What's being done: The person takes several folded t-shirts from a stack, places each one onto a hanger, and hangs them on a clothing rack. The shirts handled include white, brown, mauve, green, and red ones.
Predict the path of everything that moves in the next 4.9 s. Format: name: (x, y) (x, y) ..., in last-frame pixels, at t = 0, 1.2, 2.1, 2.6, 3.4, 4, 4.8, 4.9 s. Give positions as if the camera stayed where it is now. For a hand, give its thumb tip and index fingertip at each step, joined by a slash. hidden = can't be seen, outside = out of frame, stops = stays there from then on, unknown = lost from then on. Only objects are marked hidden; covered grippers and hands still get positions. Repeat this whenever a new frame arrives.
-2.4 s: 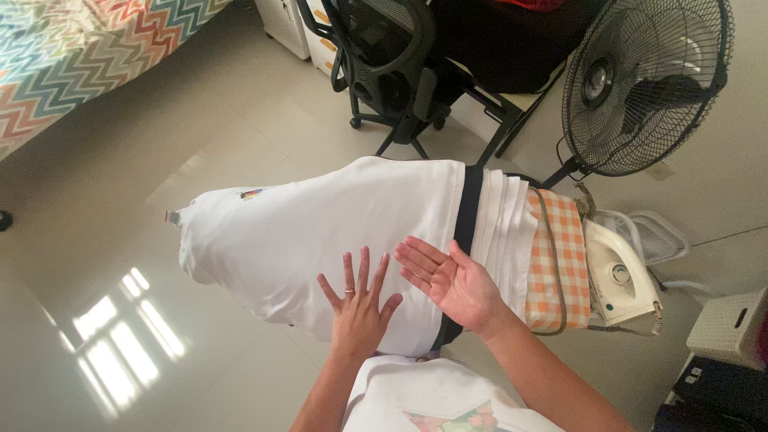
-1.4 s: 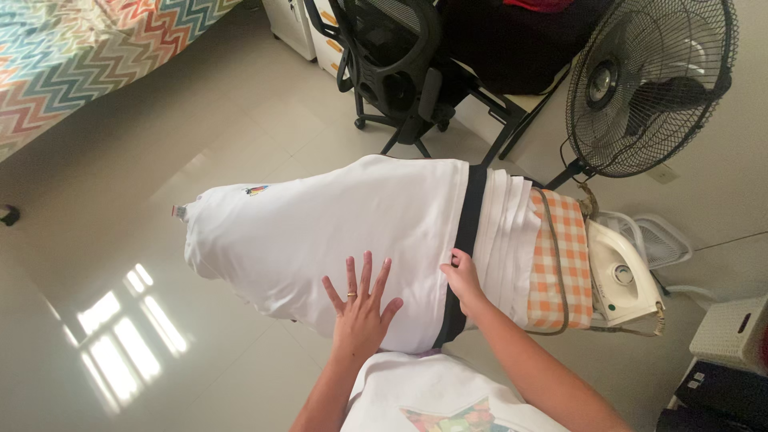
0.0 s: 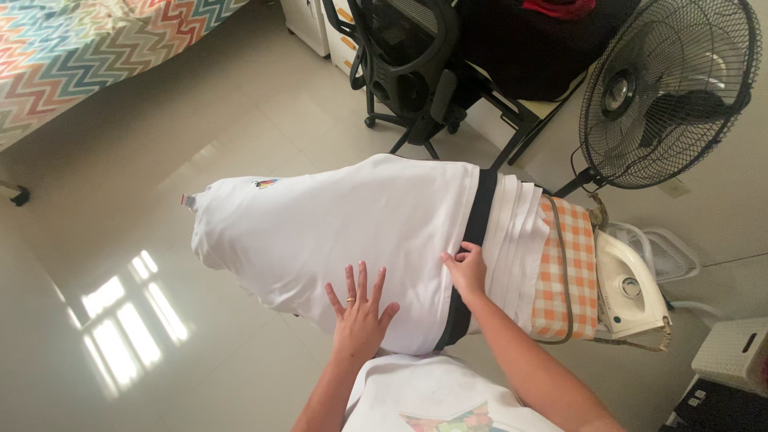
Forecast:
white t-shirt with colorful logo: (342, 246) (364, 256) (341, 256) (338, 281) (329, 287) (356, 305) outside outside
left hand: (397, 305)/(381, 269) (216, 261)/(207, 256) (186, 249)/(193, 260) (280, 282)/(274, 278) (218, 278)/(214, 269) (277, 178)/(282, 172) (681, 404)/(682, 384) outside/(725, 419)
right hand: (444, 255)/(464, 247) (309, 268)/(300, 239) (301, 262)/(291, 242) (299, 251)/(278, 247) (352, 266)/(343, 255) (472, 318)/(450, 308) outside outside

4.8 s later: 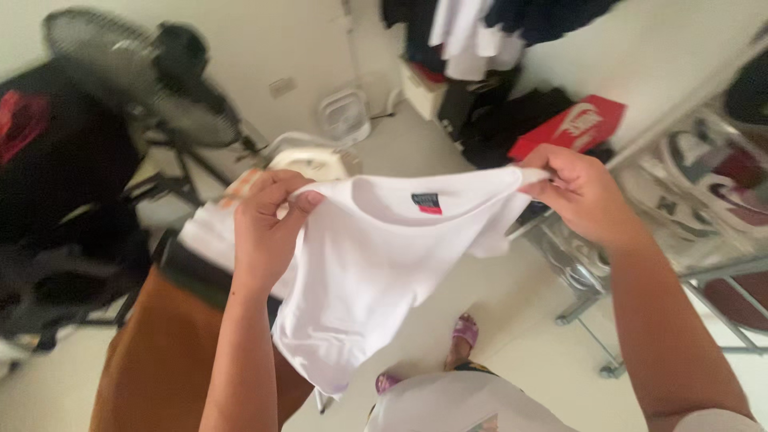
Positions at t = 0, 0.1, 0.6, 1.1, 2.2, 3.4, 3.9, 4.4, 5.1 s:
white t-shirt with colorful logo: (378, 264) (408, 239) (545, 148) (601, 83) outside (558, 24) (568, 14) outside outside
beige plastic hanger: hidden hidden hidden hidden outside (674, 14) (637, 57) (616, 24) outside
left hand: (318, 192)/(314, 183) (350, 165)/(349, 164) (496, 88)/(458, 90) outside outside outside outside outside outside
right hand: (523, 182)/(522, 179) (555, 155)/(554, 151) (655, 68)/(654, 62) (697, 10)/(692, 10) outside (722, 56)/(688, 83) (681, 85)/(682, 105) (638, 50)/(644, 64) (695, 19)/(709, 26)

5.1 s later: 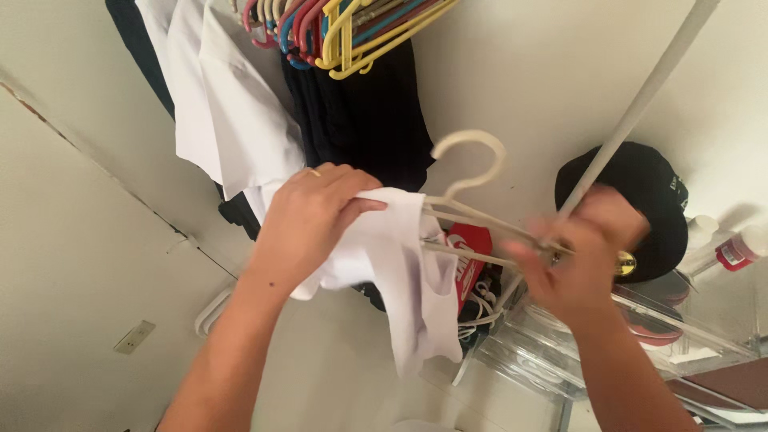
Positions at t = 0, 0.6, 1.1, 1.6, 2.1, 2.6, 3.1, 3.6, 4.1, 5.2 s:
white t-shirt with colorful logo: (390, 264) (335, 281) (347, 299) (375, 299) (357, 329) (329, 317) (293, 303) (325, 295) (318, 285) (250, 200)
beige plastic hanger: (456, 222) (424, 225) (320, 231) (327, 213) (312, 194) (303, 209) (298, 163) (267, 150) (294, 147) (258, 112)
bunch of colorful empty hangers: (336, 26) (336, 26) (336, 26) (336, 26) (336, 26) (336, 26) (336, 26) (336, 26) (336, 26) (372, 32)
left hand: (382, 204)/(370, 192) (332, 215)/(328, 193) (254, 248)/(252, 234) (258, 241)/(254, 221) (241, 239)/(221, 215) (194, 247)/(181, 237) (78, 237)/(55, 229) (245, 189)/(233, 150) (284, 159)/(268, 144) (247, 109)/(251, 106)
right hand: (523, 247)/(540, 251) (412, 318)/(413, 305) (484, 279)/(477, 273) (514, 222)/(532, 228) (377, 218)/(378, 174) (324, 210)/(340, 192) (328, 164)/(332, 148) (286, 142)/(291, 132) (331, 146)/(326, 138) (306, 17)/(333, 24)

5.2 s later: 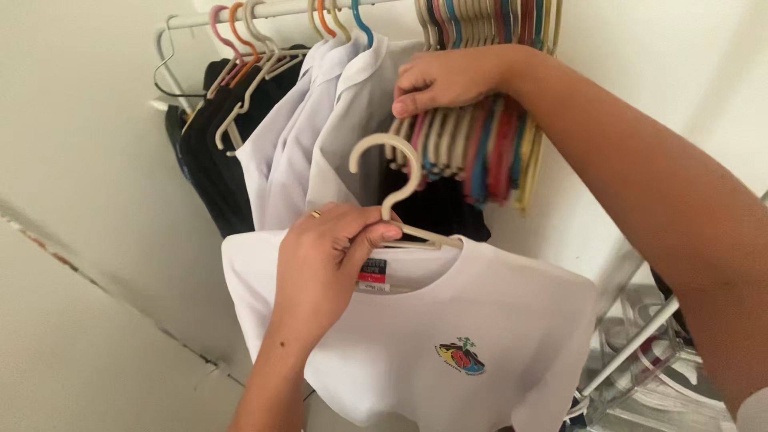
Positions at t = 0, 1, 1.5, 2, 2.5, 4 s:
white t-shirt with colorful logo: (414, 336) (413, 337) (436, 314) (463, 286) (495, 294) (494, 340)
beige plastic hanger: (396, 228) (404, 224) (416, 193) (450, 149) (515, 167) (474, 143)
beige plastic hanger: hidden (423, 78) (423, 78) (423, 78) (423, 78) (372, 71)
bunch of colorful empty hangers: (468, 120) (507, 121) (511, 117) (571, 102) (602, 93) (640, 103)
yellow plastic hanger: (534, 138) (577, 162) (590, 167) (629, 11) (731, 24) (731, 94)
left hand: (393, 228)/(389, 222) (407, 224)/(410, 219) (417, 190)/(416, 182) (452, 143)/(449, 138) (523, 167)/(514, 158) (374, 69)/(387, 60)
right hand: (397, 112)/(410, 113) (487, 81)/(454, 81) (488, 97)/(441, 98) (552, 97)/(491, 100) (594, 101)/(555, 78) (474, 191)/(478, 192)

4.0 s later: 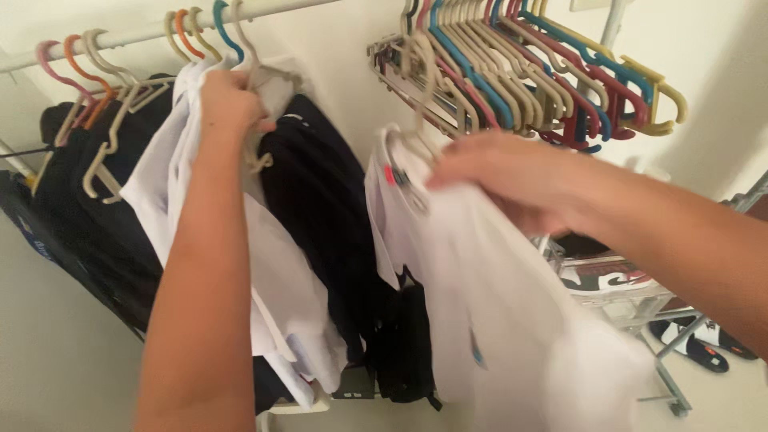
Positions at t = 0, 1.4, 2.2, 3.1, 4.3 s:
white t-shirt with colorful logo: (504, 306) (304, 212) (300, 195) stops
beige plastic hanger: (422, 138) (262, 63) (257, 42) (257, 42) hidden
beige plastic hanger: (258, 102) (228, 79) (195, 94) (195, 94) hidden
bunch of colorful empty hangers: (516, 78) (516, 78) (479, 67) (491, 60) (474, 56)
yellow plastic hanger: (606, 66) (606, 66) (589, 43) (581, 43) (636, 198)
left hand: (257, 100)/(268, 88) (224, 101)/(225, 73) outside (433, 36)/(400, 34) (575, 284)/(523, 272)
right hand: (434, 182)/(431, 184) (242, 88)/(258, 104) (526, 14)/(525, 16) (535, 13)/(514, 48) (636, 190)/(607, 154)

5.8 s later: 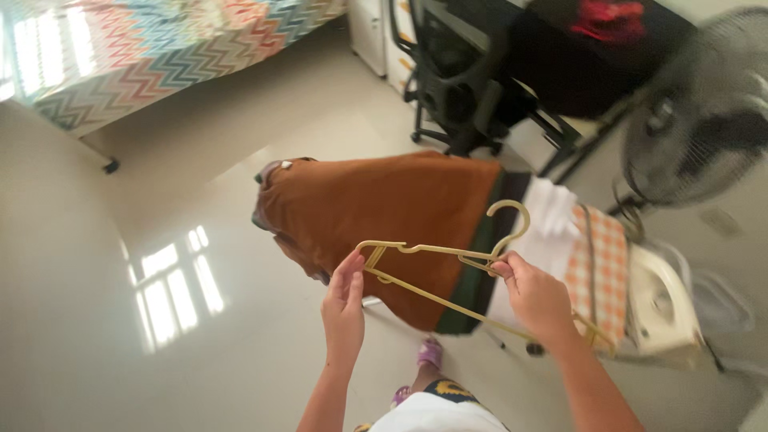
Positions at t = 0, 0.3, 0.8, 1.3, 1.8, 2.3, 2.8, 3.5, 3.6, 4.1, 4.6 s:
yellow plastic hanger: (474, 276) (459, 241) (421, 210) (407, 201) (406, 165) (305, 180) (398, 85) (592, 324) (633, 366) outside outside
brown t-shirt: (384, 228) (384, 228) (421, 228) (420, 238) (397, 221) (395, 218) (372, 226) (488, 301) (514, 332) outside outside
left hand: (355, 273)/(356, 253) (332, 254)/(336, 242) (294, 215)/(295, 212) (309, 200)/(298, 211) (322, 192)/(311, 185) (333, 234)/(334, 221) (290, 204)/(290, 202) (439, 220)/(444, 213) (475, 238)/(479, 232) (617, 320)/(614, 308) outside
right hand: (498, 265)/(501, 267) (481, 223)/(482, 228) (434, 189)/(438, 199) (421, 184)/(426, 194) (415, 170)/(421, 167) (328, 197)/(329, 184) (431, 169)/(429, 151) (588, 352)/(579, 330) (624, 395)/(626, 369) outside outside

